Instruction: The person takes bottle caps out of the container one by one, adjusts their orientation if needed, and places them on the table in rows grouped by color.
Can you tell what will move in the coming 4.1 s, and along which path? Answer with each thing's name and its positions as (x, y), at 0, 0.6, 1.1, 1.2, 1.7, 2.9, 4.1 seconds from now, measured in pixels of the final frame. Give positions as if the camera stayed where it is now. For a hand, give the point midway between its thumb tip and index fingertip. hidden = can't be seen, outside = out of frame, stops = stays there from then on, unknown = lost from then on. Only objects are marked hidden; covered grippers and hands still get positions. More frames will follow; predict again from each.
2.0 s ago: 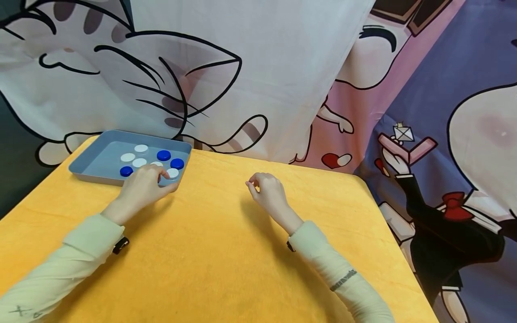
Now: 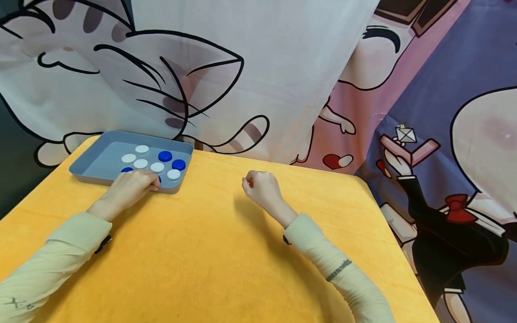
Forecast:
blue-gray plastic tray: (132, 161) (142, 164) (150, 168) (152, 168) (159, 170) (189, 178) (199, 181)
white bottle cap: (142, 149) (151, 152) (157, 154) (159, 155) (166, 157) (192, 165) (201, 167)
small blue bottle cap: (127, 170) (137, 173) (144, 178) (146, 179) (154, 182) (184, 189) (193, 191)
left hand: (155, 187) (166, 190) (177, 193) (178, 194) (188, 197) (216, 205) (224, 209)

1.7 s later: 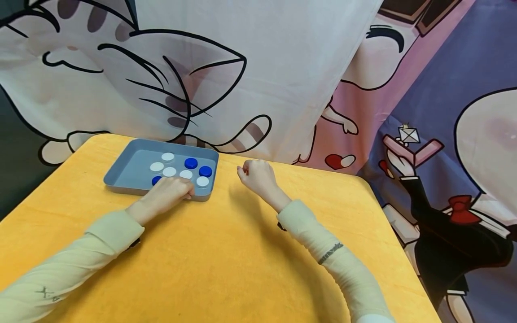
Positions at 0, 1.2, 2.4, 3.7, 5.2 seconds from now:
blue-gray plastic tray: (162, 169) (192, 177) (201, 180) (225, 185) (243, 190)
white bottle cap: (168, 156) (194, 164) (203, 166) (223, 172) (239, 175)
small blue bottle cap: (157, 180) (186, 188) (195, 190) (219, 197) (235, 201)
left hand: (190, 196) (218, 204) (225, 208) (214, 205) (221, 202)
right hand: (242, 173) (244, 181) (251, 187) (272, 193) (288, 197)

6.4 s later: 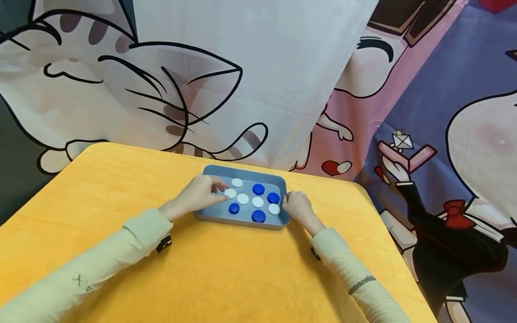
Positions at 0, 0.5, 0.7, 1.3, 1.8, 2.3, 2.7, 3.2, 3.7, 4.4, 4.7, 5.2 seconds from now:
white bottle cap: (237, 182) (237, 182) (237, 182) (237, 182) (237, 182) (237, 182) (237, 183) (237, 184) (238, 180) (239, 172) stops
left hand: (228, 194) (236, 178) (240, 173) (244, 171) (240, 179) (240, 181) (240, 182) (238, 185) (239, 181) (240, 173) (237, 171) (236, 176)

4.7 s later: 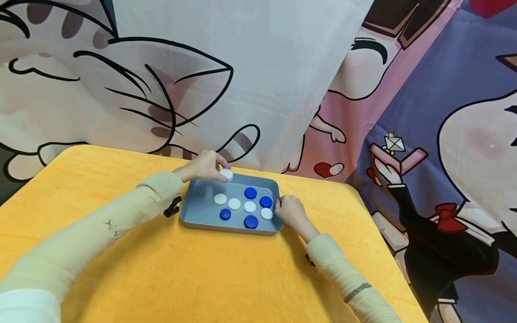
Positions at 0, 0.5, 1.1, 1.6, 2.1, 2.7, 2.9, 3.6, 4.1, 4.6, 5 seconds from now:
white bottle cap: (226, 174) (227, 178) (222, 192) (213, 207) (202, 226) (197, 245) (195, 249) stops
left hand: (228, 175) (228, 181) (224, 196) (214, 210) (203, 230) (199, 250) (197, 254) (196, 256) (196, 257) (201, 254) (211, 240)

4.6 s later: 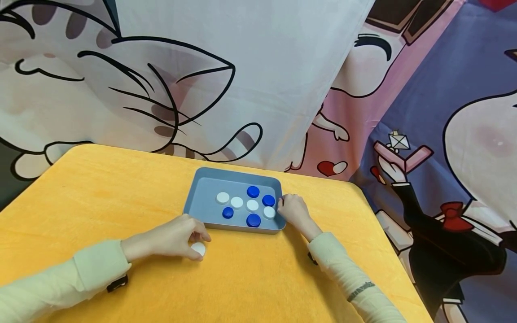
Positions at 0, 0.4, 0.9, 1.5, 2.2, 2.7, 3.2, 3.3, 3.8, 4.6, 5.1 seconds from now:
left hand: (204, 252) (213, 239) (228, 225) (232, 205) (233, 206) (231, 211) (230, 214) (230, 214) (229, 216) (229, 213) (229, 209)

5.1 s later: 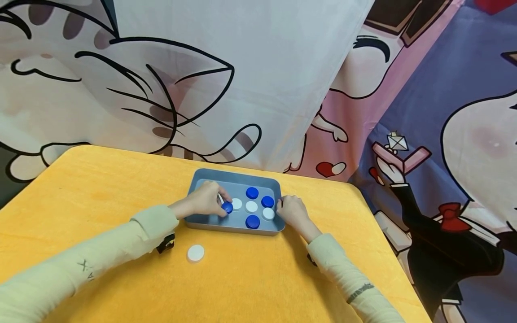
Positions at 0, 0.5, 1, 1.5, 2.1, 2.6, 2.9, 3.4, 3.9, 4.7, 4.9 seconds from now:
small blue bottle cap: (227, 207) (227, 204) (219, 217) (204, 241) (193, 270) (187, 277) stops
left hand: (228, 210) (227, 207) (219, 220) (204, 246) (194, 276) (189, 282) (188, 282) (188, 283) (189, 278) (206, 254) (210, 245)

